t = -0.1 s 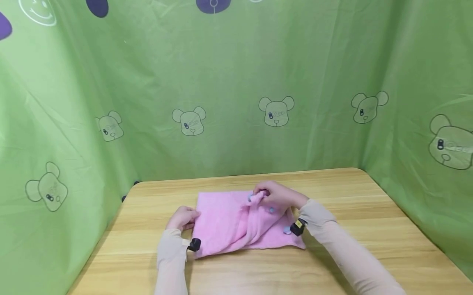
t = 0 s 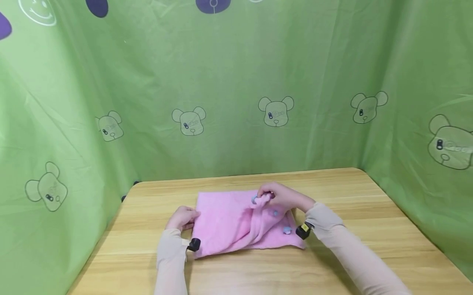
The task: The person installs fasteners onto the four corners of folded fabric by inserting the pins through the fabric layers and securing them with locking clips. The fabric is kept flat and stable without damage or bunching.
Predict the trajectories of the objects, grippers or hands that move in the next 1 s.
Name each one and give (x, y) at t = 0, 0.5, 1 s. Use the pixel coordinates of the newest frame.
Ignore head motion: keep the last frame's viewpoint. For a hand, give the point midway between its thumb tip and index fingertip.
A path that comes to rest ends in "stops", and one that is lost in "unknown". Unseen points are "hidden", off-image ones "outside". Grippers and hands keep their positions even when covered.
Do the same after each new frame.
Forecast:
right hand: (272, 202) (293, 225) (304, 239)

